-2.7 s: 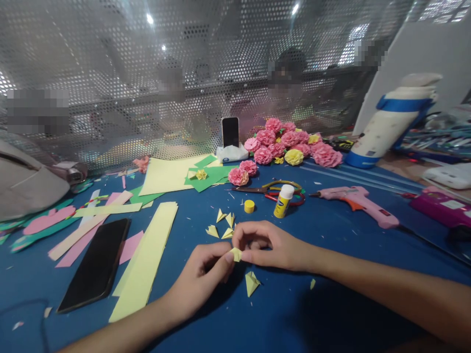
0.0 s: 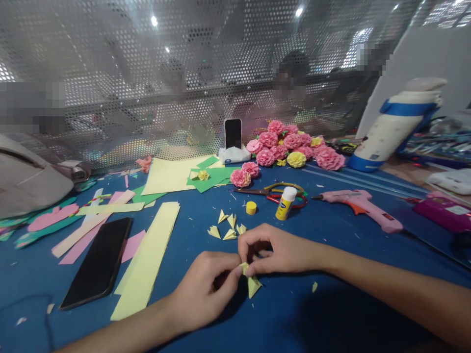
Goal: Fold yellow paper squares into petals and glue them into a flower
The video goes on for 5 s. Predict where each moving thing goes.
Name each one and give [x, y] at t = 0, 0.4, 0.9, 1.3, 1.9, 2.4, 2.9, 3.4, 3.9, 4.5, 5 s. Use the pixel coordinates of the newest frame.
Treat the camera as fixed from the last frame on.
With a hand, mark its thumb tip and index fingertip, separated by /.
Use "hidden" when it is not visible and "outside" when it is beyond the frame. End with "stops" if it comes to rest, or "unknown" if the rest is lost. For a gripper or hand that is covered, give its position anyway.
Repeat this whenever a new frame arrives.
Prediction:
folded yellow paper petal: [245, 268] [245, 267] [244, 268] [244, 267] [241, 260] [243, 263] [243, 266] [244, 263] [241, 257] [243, 263] [243, 267]
left hand: [247, 265]/[234, 287] [247, 263]/[228, 284] [245, 265]/[226, 283] [247, 264]/[231, 286] [241, 253]/[225, 278] [245, 258]/[229, 280] [247, 261]/[241, 283] [244, 258]/[235, 281] [239, 248]/[229, 275] [241, 251]/[228, 278] [244, 257]/[234, 283]
right hand: [245, 284]/[249, 271] [247, 274]/[246, 271] [244, 277]/[247, 272] [242, 273]/[249, 271] [244, 253]/[244, 256] [242, 257]/[244, 259] [243, 259]/[244, 261] [243, 255]/[241, 247] [241, 248]/[239, 252] [240, 257]/[242, 259] [239, 264]/[243, 255]

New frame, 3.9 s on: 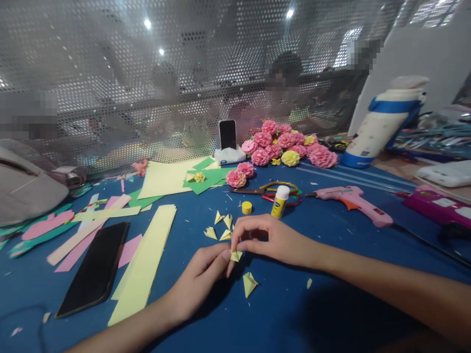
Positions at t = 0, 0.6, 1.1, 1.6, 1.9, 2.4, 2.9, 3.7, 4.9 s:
folded yellow paper petal: [236, 256] [238, 262] [238, 266] [237, 256] [239, 262] [234, 252] [237, 268] [239, 239] [234, 247]
folded yellow paper cone: [249, 284] [249, 284] [249, 284] [249, 284] [249, 284] [249, 284] [249, 284] [256, 295] [219, 244]
left hand: [234, 247]/[225, 274] [236, 251]/[224, 278] [239, 256]/[230, 283] [234, 249]/[226, 275] [236, 250]/[225, 275] [230, 243]/[223, 268] [236, 254]/[223, 276] [259, 306]/[257, 282] [219, 243]/[223, 240]
right hand: [236, 247]/[234, 251] [235, 257]/[237, 258] [234, 263]/[238, 255] [233, 244]/[242, 252] [231, 255]/[249, 264] [236, 237]/[234, 245] [234, 266]/[234, 265] [237, 240]/[239, 239] [236, 247]/[235, 247]

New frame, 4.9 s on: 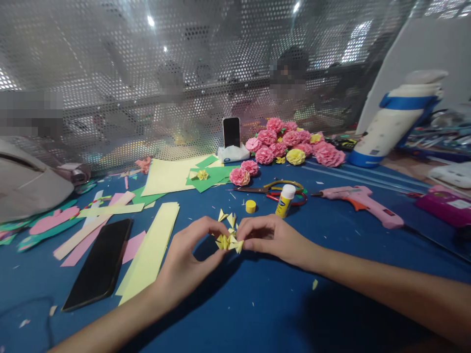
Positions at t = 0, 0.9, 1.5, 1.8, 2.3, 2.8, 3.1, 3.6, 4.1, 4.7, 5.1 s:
folded yellow paper cone: [223, 243] [225, 249] [230, 247] [236, 253] [238, 260] [238, 255] [235, 252] [235, 253] [237, 253] [237, 253] [236, 249]
left hand: [223, 242]/[227, 240] [223, 242]/[232, 243] [223, 241]/[233, 241] [227, 247]/[236, 253] [236, 255]/[235, 282] [241, 261]/[240, 280] [242, 253]/[243, 278] [239, 255]/[247, 269] [238, 257]/[248, 266] [240, 257]/[249, 269] [243, 258]/[247, 272]
right hand: [240, 247]/[239, 246] [238, 251]/[241, 247] [235, 250]/[241, 246] [234, 252]/[244, 251] [233, 255]/[242, 246] [233, 249]/[242, 242] [234, 250]/[243, 245] [239, 251]/[242, 253] [243, 250]/[245, 253] [243, 246]/[245, 251] [244, 243]/[246, 247]

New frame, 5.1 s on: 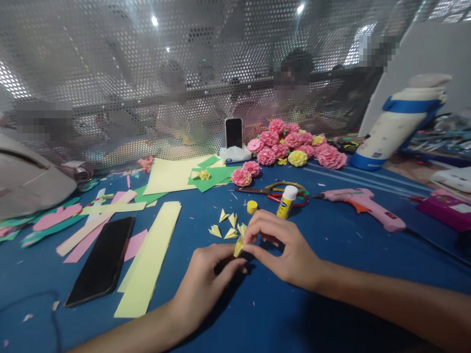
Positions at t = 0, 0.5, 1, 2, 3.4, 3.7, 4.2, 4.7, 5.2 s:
folded yellow paper petal: [240, 243] [244, 252] [244, 252] hidden hidden hidden hidden hidden hidden
folded yellow paper cone: [238, 248] [241, 254] [242, 254] [248, 276] [249, 277] [250, 277] [251, 281] [249, 277] [254, 273]
left hand: [245, 258]/[248, 272] [241, 255]/[248, 278] [242, 257]/[247, 284] [256, 320]/[258, 292] [252, 308]/[256, 293] [251, 308]/[259, 293] [251, 309]/[258, 294] [251, 307]/[256, 291] [252, 305]/[263, 288]
right hand: [246, 243]/[248, 247] [247, 253]/[249, 254] [247, 250]/[249, 253] [248, 280]/[243, 272] [262, 276]/[268, 286] [246, 262]/[249, 265] [247, 270]/[251, 279] [278, 263]/[269, 268] [280, 209]/[279, 202]

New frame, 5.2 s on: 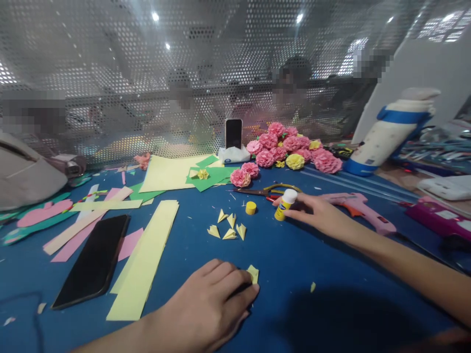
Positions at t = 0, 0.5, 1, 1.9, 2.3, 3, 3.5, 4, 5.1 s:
yellow glue stick: [286, 204] [281, 239] [260, 249] [258, 254] [257, 252] [286, 214] [287, 218] [295, 218] [297, 216]
folded yellow paper petal: [230, 234] [230, 234] [230, 234] [230, 234] [230, 234] [230, 234] [230, 234] [233, 239] [231, 248]
left hand: [251, 307]/[261, 289] [251, 305]/[261, 290] [249, 301]/[259, 288] [247, 302]/[256, 292] [246, 306]/[257, 292] [248, 306]/[261, 291] [223, 244]/[227, 246] [232, 243]/[227, 240] [253, 250]/[234, 259]
right hand: [279, 211]/[277, 204] [262, 246]/[273, 243] [243, 261]/[259, 254] [241, 264]/[257, 257] [241, 262]/[258, 256] [270, 210]/[273, 211] [283, 222]/[272, 206] [285, 228]/[279, 219] [241, 250]/[237, 247]

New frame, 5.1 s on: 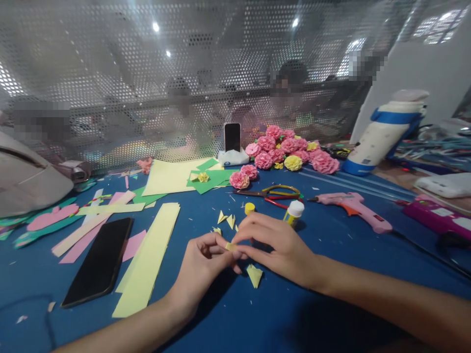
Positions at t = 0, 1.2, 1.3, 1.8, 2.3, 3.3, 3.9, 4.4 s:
folded yellow paper petal: [230, 246] [234, 252] [235, 252] [234, 239] [238, 246] [237, 246] [240, 251] [242, 257]
left hand: [249, 248]/[233, 257] [251, 256]/[238, 263] [251, 256]/[240, 263] [237, 239]/[234, 249] [241, 244]/[236, 258] [236, 243]/[232, 256] [237, 247]/[234, 262] [237, 251]/[237, 266]
right hand: [238, 248]/[234, 246] [235, 254]/[239, 250] [234, 254]/[240, 252] [237, 242]/[241, 242] [237, 254]/[244, 249] [237, 249]/[240, 246] [239, 261]/[242, 250] [239, 266]/[243, 255]

